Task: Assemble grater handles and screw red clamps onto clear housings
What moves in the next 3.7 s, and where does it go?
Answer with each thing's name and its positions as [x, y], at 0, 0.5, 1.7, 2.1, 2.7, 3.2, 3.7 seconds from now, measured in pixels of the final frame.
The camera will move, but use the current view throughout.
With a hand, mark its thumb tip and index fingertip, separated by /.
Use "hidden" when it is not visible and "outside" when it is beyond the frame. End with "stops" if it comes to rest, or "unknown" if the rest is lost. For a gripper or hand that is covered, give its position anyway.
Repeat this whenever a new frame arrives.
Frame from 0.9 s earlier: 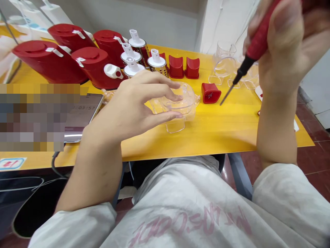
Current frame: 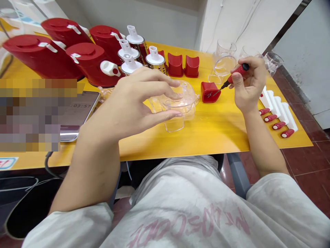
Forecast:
red-handled screwdriver: [235, 76] [230, 78] [223, 82] [227, 80] [227, 79] [227, 81] [226, 83]
right hand: [236, 75]/[237, 63] [229, 78]/[230, 69] [220, 83]/[223, 74] [225, 80]/[227, 70] [225, 80]/[230, 70] [224, 84]/[228, 72] [222, 87]/[224, 76]

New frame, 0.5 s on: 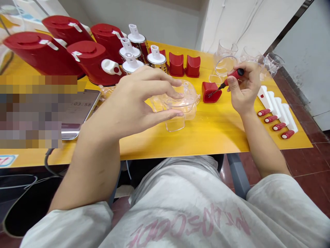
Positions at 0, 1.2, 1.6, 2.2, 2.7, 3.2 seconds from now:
red-handled screwdriver: [231, 79] [224, 83] [228, 80] [228, 80] [228, 82] [228, 83]
right hand: [231, 78]/[232, 69] [221, 83]/[225, 74] [226, 80]/[229, 70] [226, 80]/[231, 70] [226, 84]/[229, 72] [223, 87]/[226, 76]

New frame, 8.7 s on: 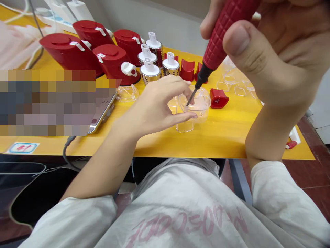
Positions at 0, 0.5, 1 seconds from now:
left hand: [200, 117]/[188, 105] [198, 120]/[193, 104] [195, 126]/[197, 95]

